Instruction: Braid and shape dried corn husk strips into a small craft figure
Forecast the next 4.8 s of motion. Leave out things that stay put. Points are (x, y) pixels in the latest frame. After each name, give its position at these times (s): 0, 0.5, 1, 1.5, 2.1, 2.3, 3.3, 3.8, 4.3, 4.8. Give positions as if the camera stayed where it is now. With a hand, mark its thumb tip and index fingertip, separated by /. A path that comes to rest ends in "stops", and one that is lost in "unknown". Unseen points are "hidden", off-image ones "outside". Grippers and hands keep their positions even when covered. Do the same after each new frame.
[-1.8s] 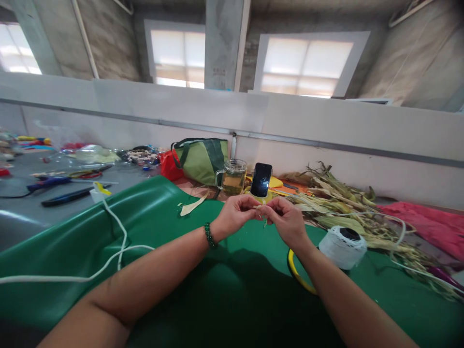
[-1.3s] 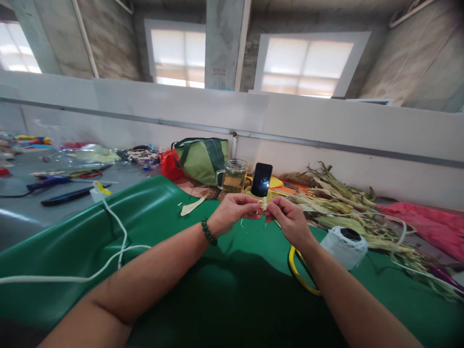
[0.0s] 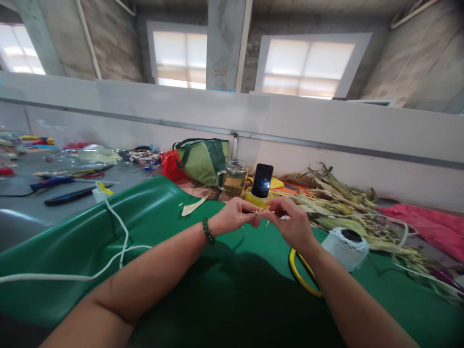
small braided corn husk piece: (260, 212) (266, 212) (260, 212) (265, 205) (270, 200) (269, 201) (265, 201) (261, 202) (268, 210) (267, 213)
left hand: (267, 219)/(263, 224) (267, 225)/(265, 226) (264, 224)/(261, 210) (262, 201)/(260, 192) (267, 208)/(268, 197) (266, 207)/(267, 207) (265, 202)/(272, 201) (264, 204)/(269, 201) (270, 216)/(271, 223) (271, 213)/(266, 215)
right hand: (262, 209)/(265, 211) (273, 201)/(273, 205) (262, 211)/(264, 214) (268, 204)/(271, 211) (276, 203)/(275, 206) (275, 204)/(274, 207) (264, 205)/(268, 214) (265, 207)/(261, 209) (273, 206)/(274, 215) (270, 204)/(277, 222)

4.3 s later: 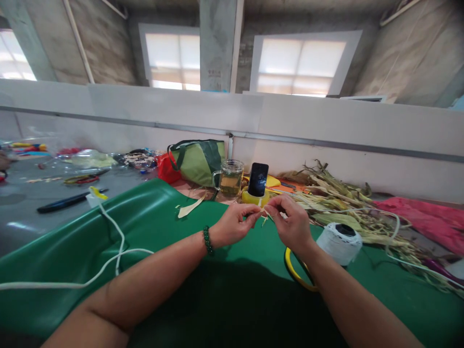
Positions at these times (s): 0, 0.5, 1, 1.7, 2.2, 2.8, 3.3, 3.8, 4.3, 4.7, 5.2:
small braided corn husk piece: (262, 209) (261, 212) (257, 212) (251, 219) (258, 208) (254, 208) (257, 210) (255, 219) (258, 199) (254, 201) (254, 207)
left hand: (265, 214)/(265, 221) (265, 212)/(260, 214) (267, 221)/(256, 219) (253, 227)/(250, 233) (261, 206)/(256, 216) (260, 209)/(251, 215) (260, 215)/(255, 217) (262, 224)/(257, 226) (255, 202)/(258, 191) (257, 203)/(260, 210) (256, 209)/(252, 215)
right hand: (267, 205)/(268, 214) (264, 203)/(271, 220) (258, 208)/(267, 226) (254, 215)/(255, 222) (266, 198)/(267, 220) (256, 216)/(262, 232) (252, 220)/(263, 235) (257, 212)/(268, 229) (266, 198)/(262, 210) (256, 209)/(256, 222) (252, 219)/(256, 232)

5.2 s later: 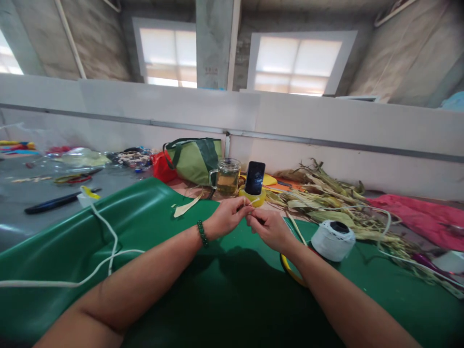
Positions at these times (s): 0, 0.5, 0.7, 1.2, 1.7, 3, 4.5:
small braided corn husk piece: (251, 205) (249, 209) (248, 206) (250, 214) (252, 218) (252, 210) (246, 213)
left hand: (252, 208)/(248, 214) (253, 206)/(244, 217) (253, 207)/(249, 213) (252, 209)/(254, 219) (258, 222)/(252, 226) (259, 212)/(253, 216) (248, 207)/(247, 213)
right hand: (248, 217)/(252, 230) (250, 219)/(260, 231) (248, 214)/(257, 228) (260, 200)/(262, 216) (253, 209)/(263, 226) (255, 206)/(259, 223) (245, 217)/(246, 224)

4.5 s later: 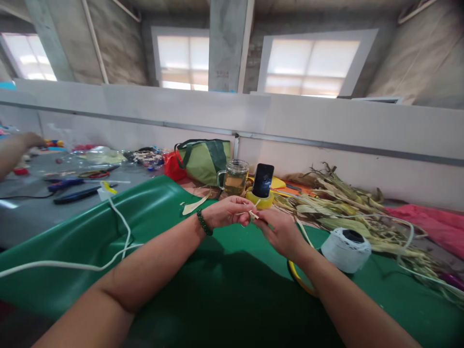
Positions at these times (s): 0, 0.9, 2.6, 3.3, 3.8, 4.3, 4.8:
small braided corn husk piece: (253, 214) (266, 200) (261, 196) (257, 200) (256, 204) (260, 208) (258, 204)
left hand: (256, 208)/(254, 214) (272, 198)/(268, 202) (263, 198)/(253, 203) (262, 196)/(255, 207) (263, 208)/(255, 214) stops
right hand: (252, 218)/(252, 225) (266, 201)/(270, 218) (263, 192)/(270, 207) (255, 204)/(256, 214) (256, 212)/(252, 218) (261, 197)/(268, 212) (259, 203)/(267, 213)

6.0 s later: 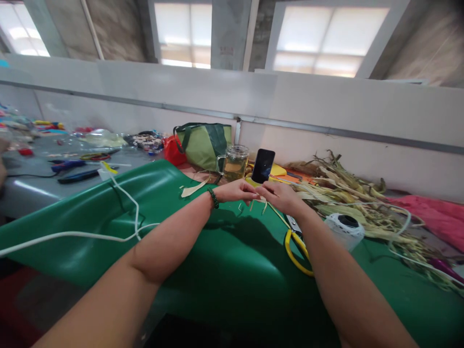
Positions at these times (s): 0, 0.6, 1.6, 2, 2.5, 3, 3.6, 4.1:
small braided corn husk piece: (260, 199) (254, 196) (262, 197) (262, 196) (260, 183) stops
left hand: (259, 200)/(259, 202) (258, 200)/(257, 203) (258, 202)/(259, 206) (263, 192)/(265, 194) (261, 183)/(264, 176) (258, 185)/(260, 163) (260, 190)/(268, 166) (260, 174)/(264, 178)
right hand: (257, 188)/(267, 199) (257, 192)/(255, 192) (258, 186)/(266, 199) (262, 185)/(269, 196) (266, 180)/(265, 184) (259, 188)/(258, 183) (260, 192)/(258, 196) (262, 183)/(265, 182)

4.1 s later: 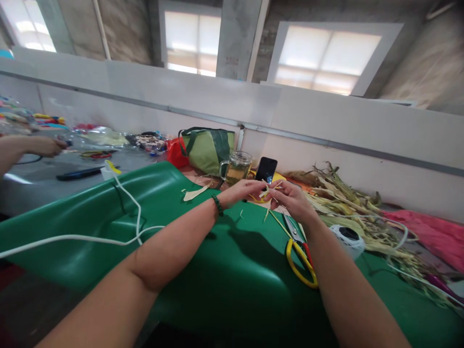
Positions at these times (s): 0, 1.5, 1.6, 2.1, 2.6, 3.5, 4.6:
left hand: (265, 183)/(268, 187) (260, 198)/(270, 188) (264, 199)/(271, 189) (271, 195)/(266, 195) (273, 198)/(267, 199) (273, 197)/(268, 197) (276, 207)/(272, 209)
right hand: (267, 191)/(269, 191) (271, 189)/(272, 193) (271, 190)/(272, 193) (263, 192)/(264, 194) (267, 189)/(271, 182) (267, 189)/(271, 186) (278, 181)/(285, 182)

